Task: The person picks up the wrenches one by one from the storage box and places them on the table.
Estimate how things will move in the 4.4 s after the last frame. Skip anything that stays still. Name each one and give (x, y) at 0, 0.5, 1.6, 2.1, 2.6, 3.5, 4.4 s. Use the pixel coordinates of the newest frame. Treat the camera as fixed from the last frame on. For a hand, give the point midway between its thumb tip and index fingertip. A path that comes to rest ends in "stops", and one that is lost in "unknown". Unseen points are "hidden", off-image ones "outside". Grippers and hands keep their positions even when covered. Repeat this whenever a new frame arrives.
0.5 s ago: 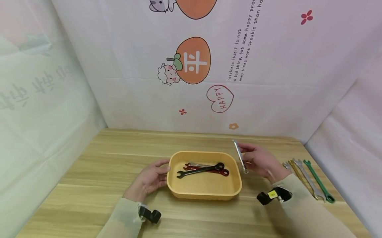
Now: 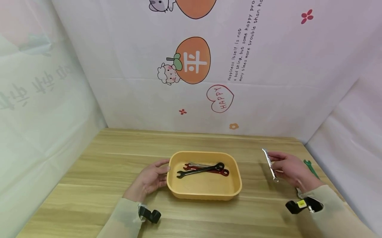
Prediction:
small silver wrench: (270, 165) (287, 176) (284, 180) (288, 180) hidden hidden (288, 179)
right hand: (272, 160) (290, 170) (287, 169) (290, 171) (287, 156) (231, 138) (205, 159)

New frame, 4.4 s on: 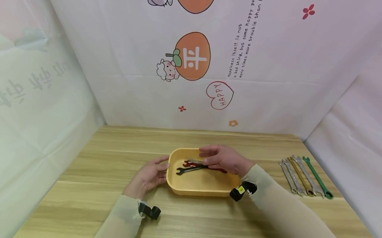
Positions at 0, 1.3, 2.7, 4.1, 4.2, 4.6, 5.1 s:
black combination wrench: (200, 168) (201, 174) (201, 175) (215, 153) (218, 152) (238, 148) (263, 155)
right hand: (205, 157) (209, 165) (206, 175) (219, 148) (222, 147) (241, 143) (267, 149)

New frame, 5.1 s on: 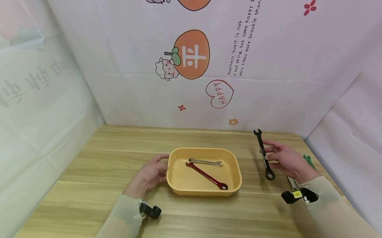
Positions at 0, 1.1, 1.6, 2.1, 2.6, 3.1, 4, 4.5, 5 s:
black combination wrench: (264, 154) (277, 174) (279, 175) (279, 175) (283, 176) stops
right hand: (267, 148) (281, 169) (285, 166) (280, 164) (283, 165) (284, 162) (237, 147) (212, 158) (205, 169)

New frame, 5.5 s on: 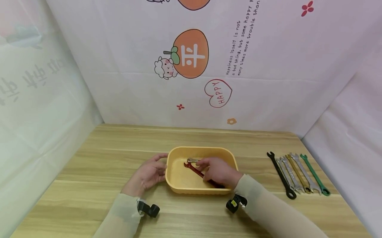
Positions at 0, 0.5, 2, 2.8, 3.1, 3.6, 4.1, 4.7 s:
red combination wrench: (204, 176) (204, 176) (210, 164) (241, 153) (254, 162) (262, 174) (263, 175) (268, 173)
right hand: (204, 173) (205, 173) (210, 158) (243, 146) (256, 156) (266, 168) (265, 163) (269, 164)

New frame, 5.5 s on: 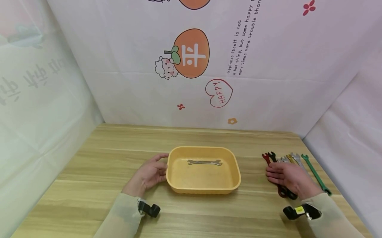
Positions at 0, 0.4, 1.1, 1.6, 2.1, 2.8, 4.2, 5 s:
small silver wrench: (205, 162) (205, 162) (205, 162) (205, 162) (202, 167) (199, 171) (203, 171) (227, 150)
right hand: (274, 164) (270, 151) (220, 146) (209, 152) (207, 158) (202, 170) (204, 170) (230, 145)

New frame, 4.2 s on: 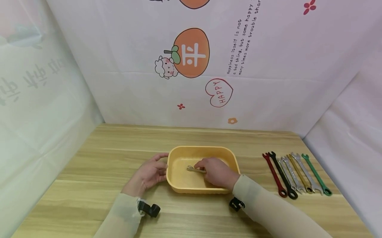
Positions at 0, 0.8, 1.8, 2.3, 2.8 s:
small silver wrench: (203, 171) (228, 149) (268, 168) (266, 170) hidden
right hand: (204, 170) (230, 145) (270, 163) (272, 168) unknown

